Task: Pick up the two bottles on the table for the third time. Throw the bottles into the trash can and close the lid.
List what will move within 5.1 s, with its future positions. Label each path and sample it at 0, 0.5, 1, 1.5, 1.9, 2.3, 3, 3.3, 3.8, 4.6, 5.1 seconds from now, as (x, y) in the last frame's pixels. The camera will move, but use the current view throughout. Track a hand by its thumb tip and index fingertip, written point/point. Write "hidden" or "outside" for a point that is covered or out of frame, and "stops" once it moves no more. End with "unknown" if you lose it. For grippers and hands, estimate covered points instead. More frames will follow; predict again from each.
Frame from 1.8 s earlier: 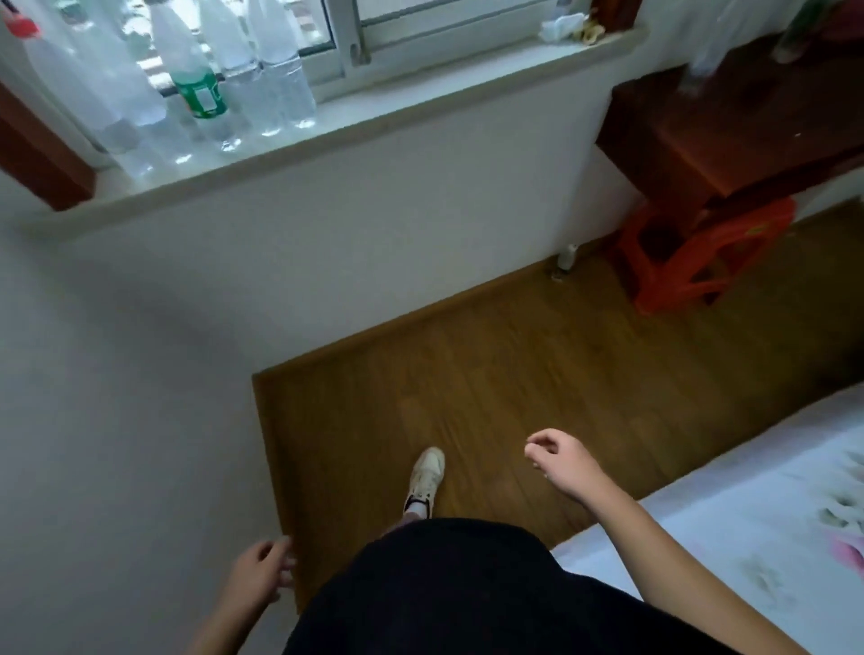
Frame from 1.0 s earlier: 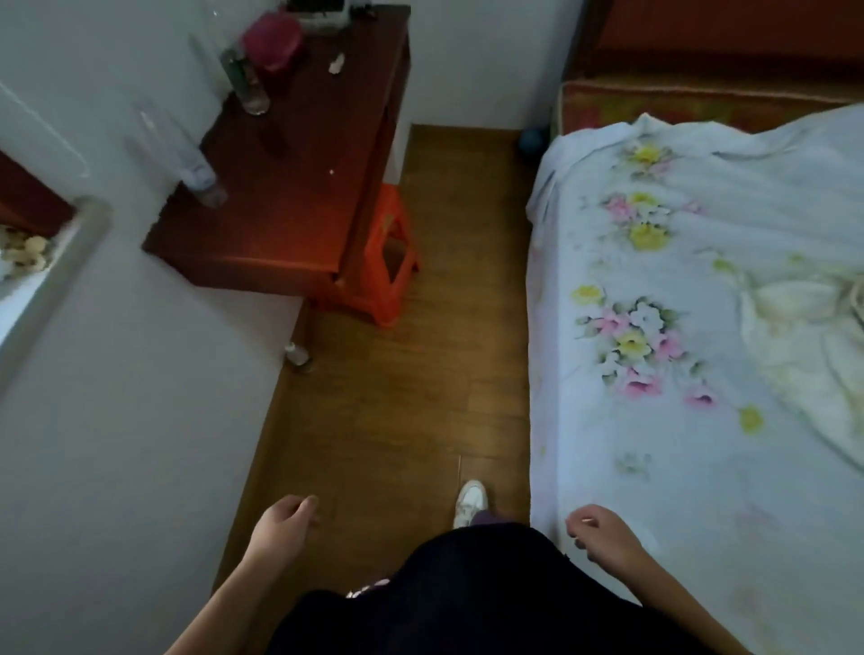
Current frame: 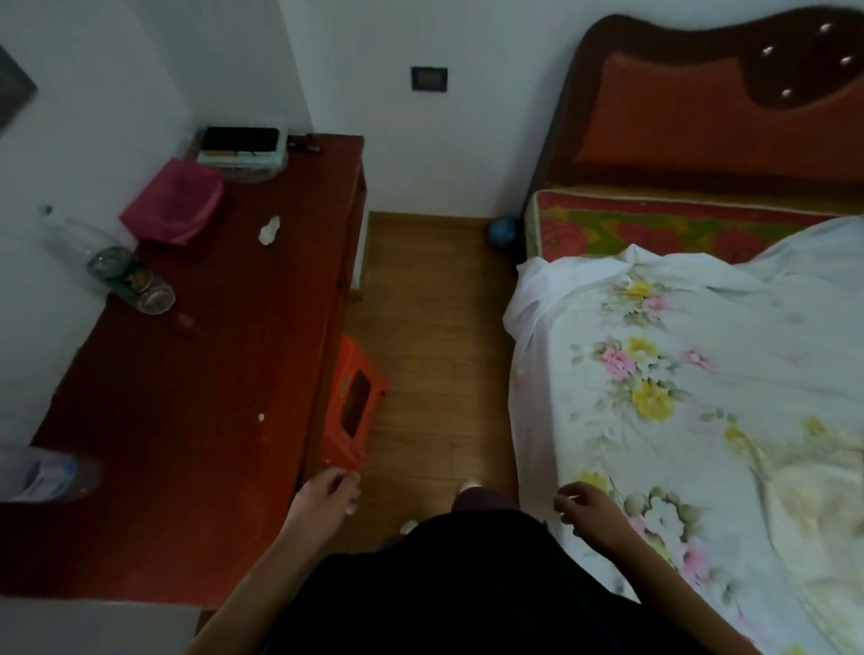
clear bottle with pale blue label: (34, 475) (34, 475) (34, 475) outside (4, 469) (13, 435) (212, 520) outside outside outside outside
clear bottle with green label: (117, 269) (117, 269) (117, 269) (114, 267) (119, 273) (124, 272) (239, 330) (279, 462) (382, 577) outside outside
left hand: (354, 474)/(361, 488) (256, 439)/(271, 440) (133, 511)/(127, 532) (7, 457)/outside (33, 445)/outside (37, 409)/(4, 429) (229, 468)/(205, 517) (384, 628)/outside outside outside outside
right hand: (557, 506)/(555, 506) (399, 316)/(397, 317) (225, 298)/(217, 281) (53, 283)/(91, 245) (63, 280)/(85, 252) (66, 273)/(76, 248) (230, 318)/(208, 299) (288, 460)/(248, 459) (414, 625)/(374, 636) outside outside

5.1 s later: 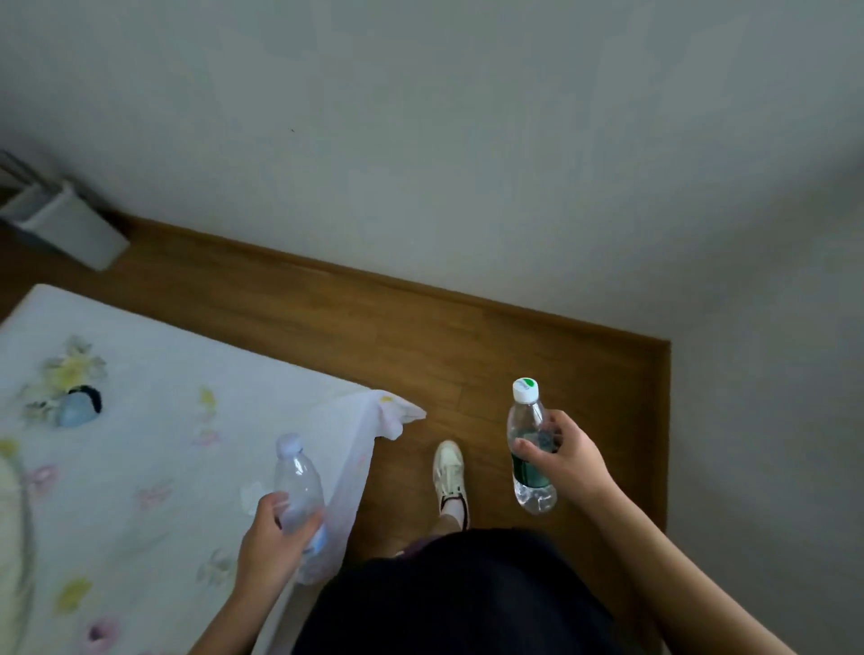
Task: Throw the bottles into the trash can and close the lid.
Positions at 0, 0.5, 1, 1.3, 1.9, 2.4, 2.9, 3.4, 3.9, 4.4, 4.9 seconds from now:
clear bottle with pale blue label: (301, 502) (346, 284) (268, 265) (216, 299) (66, 228) outside outside outside outside outside outside
clear bottle with green label: (532, 450) (541, 282) (388, 160) (282, 149) (197, 130) (24, 102) outside outside outside outside outside
left hand: (326, 507)/(292, 497) (365, 278)/(345, 274) (289, 241)/(272, 265) (219, 261)/(208, 301) (67, 195)/(59, 226) outside outside outside outside outside outside
right hand: (511, 444)/(532, 423) (522, 277)/(544, 267) (374, 156)/(381, 151) (267, 147)/(272, 144) (182, 131)/(197, 130) (11, 104)/(18, 102) outside outside outside outside outside

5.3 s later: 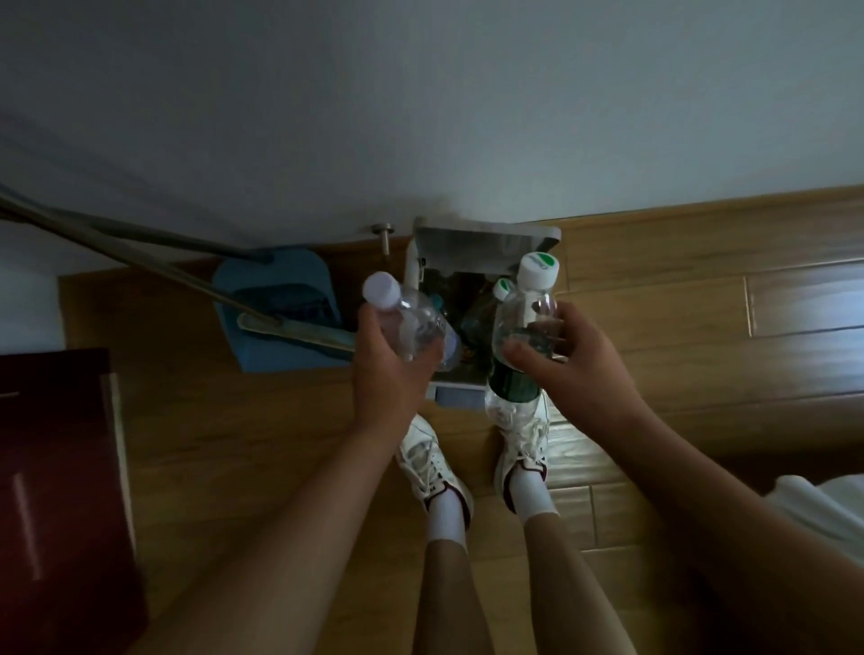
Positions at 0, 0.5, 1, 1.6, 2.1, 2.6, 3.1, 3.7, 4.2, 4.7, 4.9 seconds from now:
clear bottle with pale blue label: (413, 324) (436, 329) (443, 328) stops
clear bottle with green label: (521, 343) (518, 327) (488, 305) (470, 313) (480, 320) (471, 320) (473, 332) (477, 318) (473, 337) stops
gray hinged trash can lid: (483, 246) (483, 246) (483, 246) (483, 246) (483, 246) (483, 246) (483, 246) (483, 246) (483, 246) (481, 254) (471, 300)
left hand: (440, 338)/(392, 299) (458, 344)/(428, 309) (385, 361)/(385, 361) (363, 385)/(358, 380) (374, 371)/(369, 368) (364, 393)/(360, 390) (368, 382)/(365, 377) (367, 390)/(361, 388) (355, 397)/(356, 399) (327, 413)/(328, 421) (299, 442)/(303, 444)
right hand: (508, 347)/(525, 315) (504, 335)/(521, 301) (476, 317)/(499, 283) (465, 313)/(481, 266) (484, 291)/(479, 267) (464, 327)/(476, 273) (466, 328)/(475, 300) (478, 306)/(482, 287) (516, 329)/(507, 309) (491, 275)/(496, 244) (469, 366)/(474, 340)

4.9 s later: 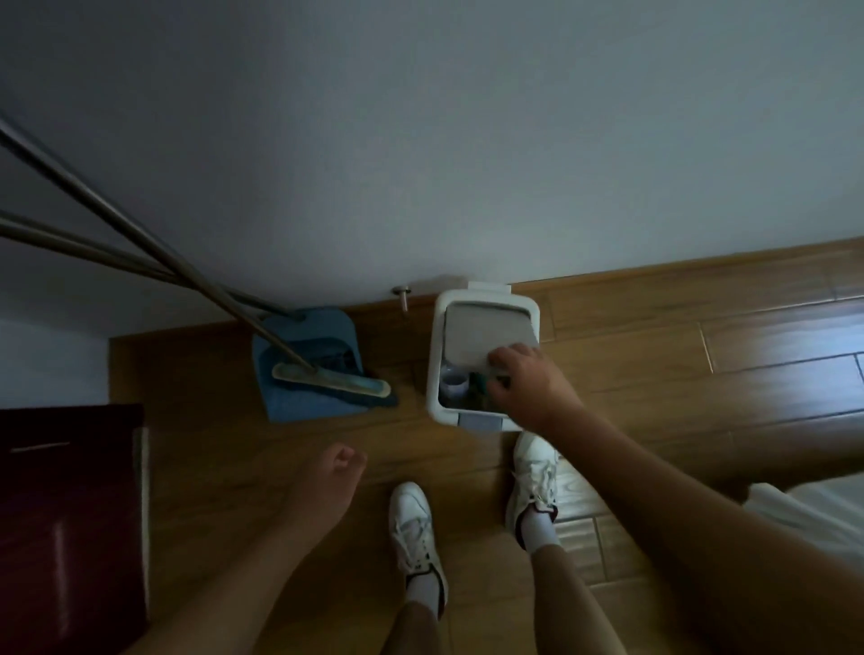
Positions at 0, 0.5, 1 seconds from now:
gray hinged trash can lid: (487, 335) (484, 356) (485, 357)
right hand: (493, 381)/(494, 363) (473, 452)/(475, 397) (484, 443)/(494, 421)

